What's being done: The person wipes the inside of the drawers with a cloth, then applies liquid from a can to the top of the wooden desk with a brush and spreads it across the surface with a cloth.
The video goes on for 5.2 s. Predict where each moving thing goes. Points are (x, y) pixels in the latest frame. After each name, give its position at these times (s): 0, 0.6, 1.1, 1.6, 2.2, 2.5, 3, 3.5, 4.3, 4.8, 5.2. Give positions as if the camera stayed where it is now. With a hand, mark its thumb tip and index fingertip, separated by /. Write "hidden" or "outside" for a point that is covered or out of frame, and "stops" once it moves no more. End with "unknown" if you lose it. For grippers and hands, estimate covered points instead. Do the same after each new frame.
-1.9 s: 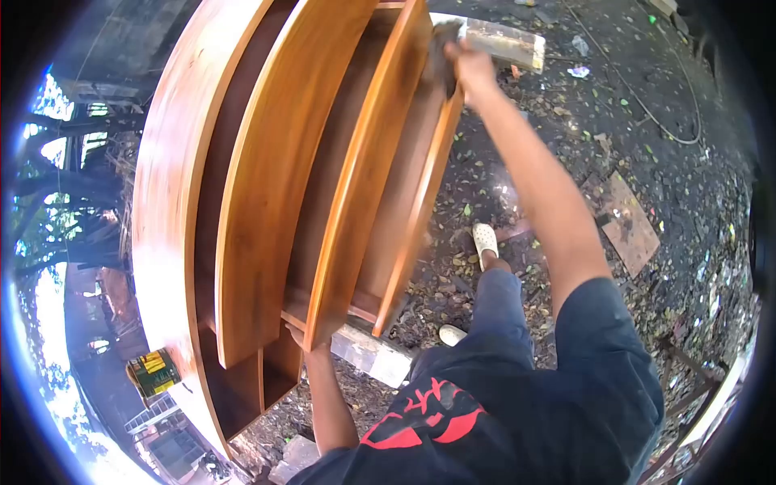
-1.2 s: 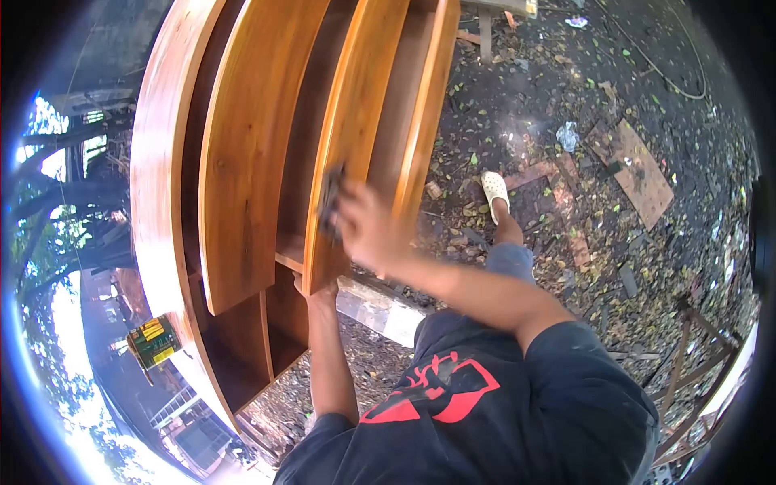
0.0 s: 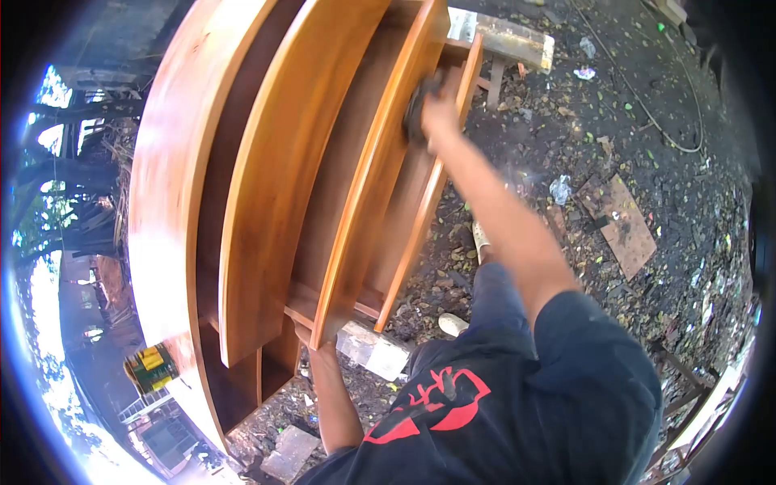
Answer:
brown cloth rag: (421, 109) (365, 395) (343, 370) (308, 341) (317, 354) (318, 358) (291, 359) (265, 379) (255, 385) (261, 380) (265, 380)
paintbrush: (132, 383) (132, 383) (132, 383) (132, 383) (132, 383) (132, 383) (144, 369) (124, 380) (128, 376) (149, 373) (158, 375)
left hand: (294, 308)/(305, 289) (290, 371)/(310, 358) (162, 401)/(161, 408) (138, 370)/(135, 404) (135, 367)/(134, 404) (137, 373)/(136, 407) (141, 392)/(150, 391) (109, 396)/(114, 394) (114, 396)/(123, 396) (144, 397)/(149, 395) (148, 394)/(154, 393)
right hand: (427, 95)/(435, 91) (358, 384)/(354, 383) (345, 364)/(323, 356) (312, 357)/(286, 327) (310, 340)/(290, 336) (308, 343)/(292, 342) (281, 341)/(267, 344) (253, 370)/(241, 362) (243, 380)/(231, 365) (248, 372)/(240, 364) (256, 379)/(249, 361)

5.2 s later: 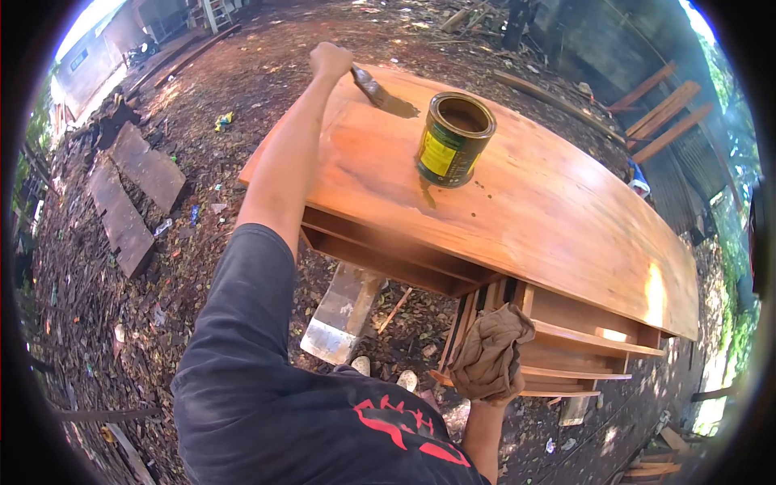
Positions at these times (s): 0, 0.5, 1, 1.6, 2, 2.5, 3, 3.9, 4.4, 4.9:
brown cloth rag: (491, 352) (532, 360) (649, 310) (602, 215) (617, 219) (560, 167) (527, 161) (532, 145) (581, 201) (563, 198)
paintbrush: (365, 81) (517, 100) (621, 218) (590, 190) (581, 152) (465, 78) (452, 90) (552, 121) (539, 163) (520, 187)
left hand: (343, 51)/(337, 59) (548, 77)/(536, 70) (648, 207)/(642, 198) (594, 173)/(591, 179) (587, 117)/(575, 125) (477, 22)/(457, 29) (457, 45)/(442, 55) (560, 82)/(539, 80) (551, 140)/(533, 131) (506, 202)/(481, 207)
right hand: (514, 359)/(505, 334) (556, 369)/(548, 343) (665, 310)/(659, 297) (602, 222)/(600, 216) (628, 208)/(621, 212) (587, 155)/(576, 146) (554, 142)/(534, 134) (549, 124)/(537, 119) (583, 206)/(588, 191) (562, 205)/(564, 184)

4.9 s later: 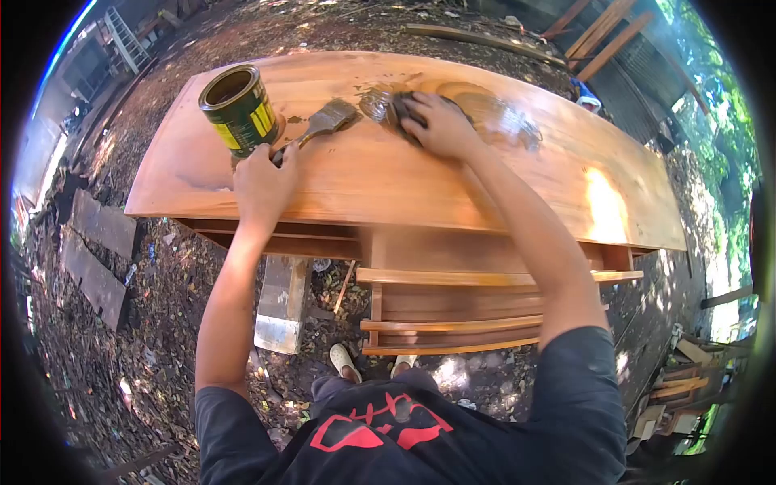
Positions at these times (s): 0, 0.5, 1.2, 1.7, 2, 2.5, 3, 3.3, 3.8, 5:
brown cloth rag: (411, 116) (469, 116) (504, 110) (526, 104) (428, 104) (437, 105) (408, 99) (385, 105) (370, 112) (266, 80)
green and yellow can: (240, 110) (240, 110) (240, 110) (240, 110) (240, 110) (240, 110) (240, 110) (240, 110) (236, 125) (194, 302)
paintbrush: (321, 124) (339, 115) (507, 97) (468, 76) (313, 123) (237, 193) (177, 109) (215, 75) hidden (183, 287)
left hand: (293, 147)/(275, 163) (300, 114)/(293, 121) (474, 64)/(467, 76) (433, 46)/(424, 61) (265, 132)/(271, 137) (191, 218)/(202, 221) (126, 127)/(141, 126) (172, 91)/(184, 89) (239, 112)/(242, 91) (191, 316)/(164, 282)
right hand: (409, 124)/(412, 101) (467, 125)/(466, 109) (527, 90)/(507, 86) (534, 77)/(523, 85) (417, 107)/(419, 98) (433, 111)/(437, 98) (409, 78)/(412, 81) (384, 86)/(389, 87) (360, 103)/(371, 96) (252, 91)/(265, 80)

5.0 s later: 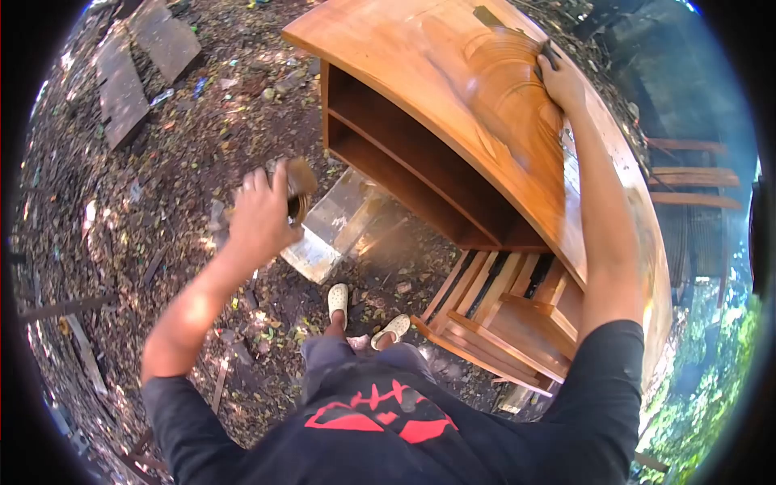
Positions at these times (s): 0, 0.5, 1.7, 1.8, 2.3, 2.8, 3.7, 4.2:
brown cloth rag: (548, 58) (553, 67) outside outside (409, 11) (320, 20) (615, 235) (636, 322)
green and yellow can: (289, 200) (325, 221) (323, 225) stops
paintbrush: (295, 179) (328, 206) (320, 215) (319, 214) (312, 222) stops
left hand: (292, 227)/(278, 160) (333, 232)/(319, 199) (334, 236)/(312, 207) (336, 233)/(312, 206) (305, 249)/(283, 234) (275, 287)/(254, 280) (333, 281)/(322, 277) (332, 332)/(321, 330)
right hand: (534, 54)/(539, 52) (548, 62)/(555, 58) outside outside (413, 14)/outside (317, 28)/(311, 11) (606, 240)/(609, 226) (634, 327)/(640, 315)

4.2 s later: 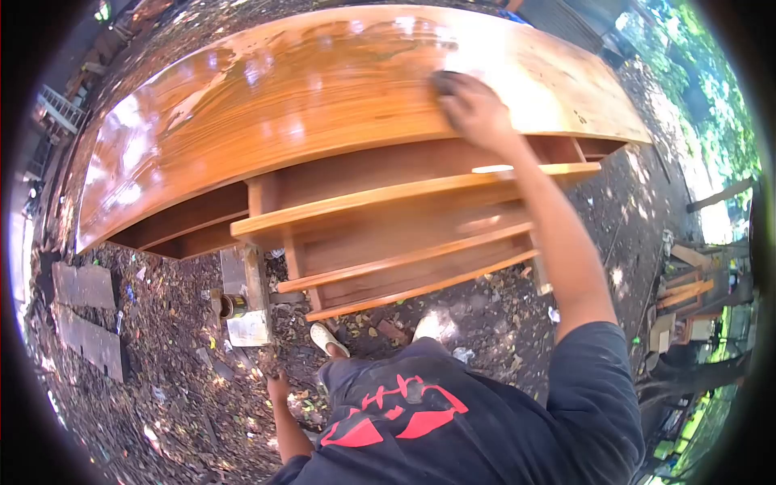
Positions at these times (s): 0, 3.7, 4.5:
brown cloth rag: (447, 92) (609, 78) (485, 88)
right hand: (448, 99)/(445, 80) (608, 81)/(606, 75) (492, 107)/(468, 86)

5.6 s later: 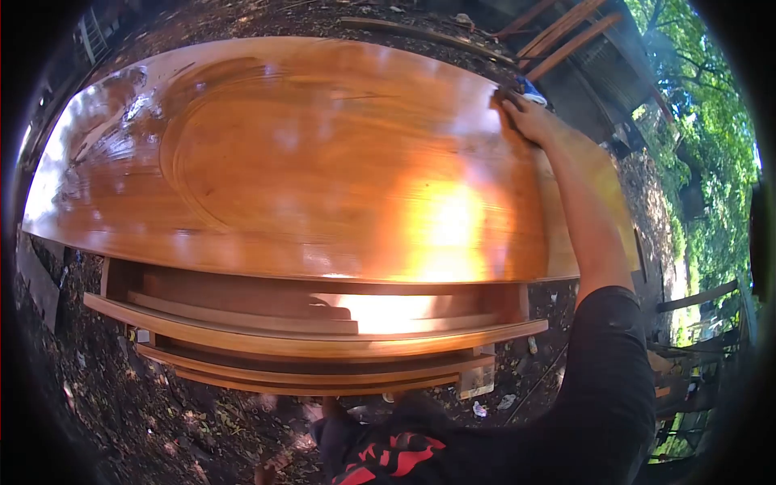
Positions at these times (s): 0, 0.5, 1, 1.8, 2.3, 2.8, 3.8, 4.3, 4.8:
brown cloth rag: (509, 105) (520, 146) (575, 154) (606, 224) (301, 143) (120, 132) (139, 70) (73, 109) (120, 102)
left hand: (263, 453)/(269, 460) (310, 463)/(316, 471) (332, 463)/(331, 464) (328, 466)/(330, 478) outside (229, 475)/(234, 481) (141, 421)/(147, 428) (129, 413)/(133, 421) (126, 393)/(131, 401)
right hand: (500, 101)/(497, 92) (523, 156)/(516, 132) (565, 158)/(563, 145) (606, 231)/(606, 213) (301, 164)/(294, 125) (94, 134)/(109, 118) (133, 73)/(145, 61) (68, 117)/(73, 106) (111, 106)/(129, 97)

